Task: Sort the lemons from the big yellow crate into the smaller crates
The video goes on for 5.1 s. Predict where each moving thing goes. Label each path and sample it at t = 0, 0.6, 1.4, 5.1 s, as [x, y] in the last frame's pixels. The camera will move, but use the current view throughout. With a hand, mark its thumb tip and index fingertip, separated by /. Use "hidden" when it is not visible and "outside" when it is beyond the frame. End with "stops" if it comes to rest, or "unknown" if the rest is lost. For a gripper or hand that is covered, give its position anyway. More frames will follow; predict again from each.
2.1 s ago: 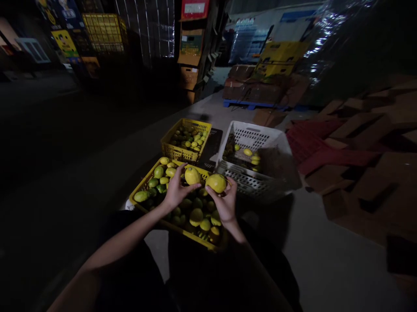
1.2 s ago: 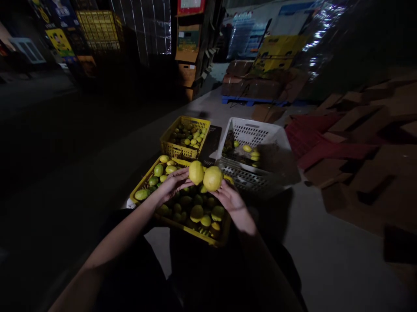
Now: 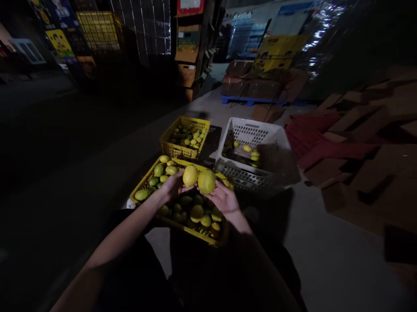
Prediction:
large round yellow lemon: [207, 181] [215, 181] [216, 185] hidden
left hand: [188, 168]/[193, 171] [197, 184]/[192, 172] [189, 169]/[195, 172] unknown
right hand: [215, 180]/[209, 178] [208, 183]/[213, 176] [223, 175]/[213, 171] [295, 200]/[291, 185]

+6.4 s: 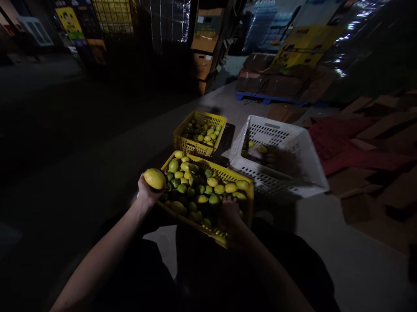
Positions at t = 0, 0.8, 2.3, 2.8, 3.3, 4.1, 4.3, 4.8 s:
large oval yellow lemon: [154, 179] [174, 177] [205, 184] [199, 174] [199, 175] [215, 198] [218, 200] [245, 189]
small greenish-yellow lemon: hidden [223, 186] [223, 193] [225, 191] [225, 190] [218, 181] [217, 178] [212, 172]
left hand: [149, 171]/[157, 165] [169, 168]/[177, 165] [199, 169]/[202, 161] [193, 164]/[202, 168] [195, 164]/[205, 170] [215, 179]/[217, 184] [223, 179]/[222, 185] [222, 179]/[210, 168]
right hand: [226, 203]/[223, 202] [225, 184]/[225, 184] [217, 204]/[221, 183] [226, 182]/[223, 185] [226, 181]/[226, 186] [202, 208]/[218, 184] [205, 205]/[225, 186] [233, 188]/[250, 179]

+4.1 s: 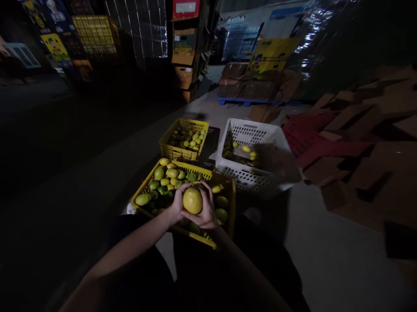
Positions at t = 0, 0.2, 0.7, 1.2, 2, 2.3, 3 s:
large oval yellow lemon: [192, 200] [194, 201] [214, 188] [210, 188] [209, 188] [211, 193] [204, 202]
small greenish-yellow lemon: [195, 183] [192, 181] [186, 175] [190, 180] [188, 183] [187, 186] [174, 201]
left hand: [192, 182]/[194, 186] [198, 181]/[198, 187] [195, 181]/[185, 172] [198, 191]/[191, 172] [186, 176]/[195, 180] [189, 180]/[191, 181] [180, 184]/[181, 195]
right hand: [181, 211]/[194, 186] [183, 207]/[197, 187] [205, 188]/[217, 178] [203, 190]/[210, 180] [214, 181]/[206, 183] [213, 181]/[205, 186] [203, 185]/[197, 195]

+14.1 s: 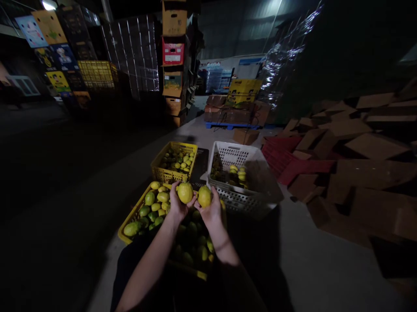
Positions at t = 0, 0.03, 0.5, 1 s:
left hand: [179, 181]/[187, 184] [179, 181]/[186, 183] [174, 182]/[178, 183] [173, 184]/[181, 185]
right hand: [211, 183]/[204, 190] [210, 183]/[204, 191] [202, 185]/[198, 193] [199, 187]/[197, 193]

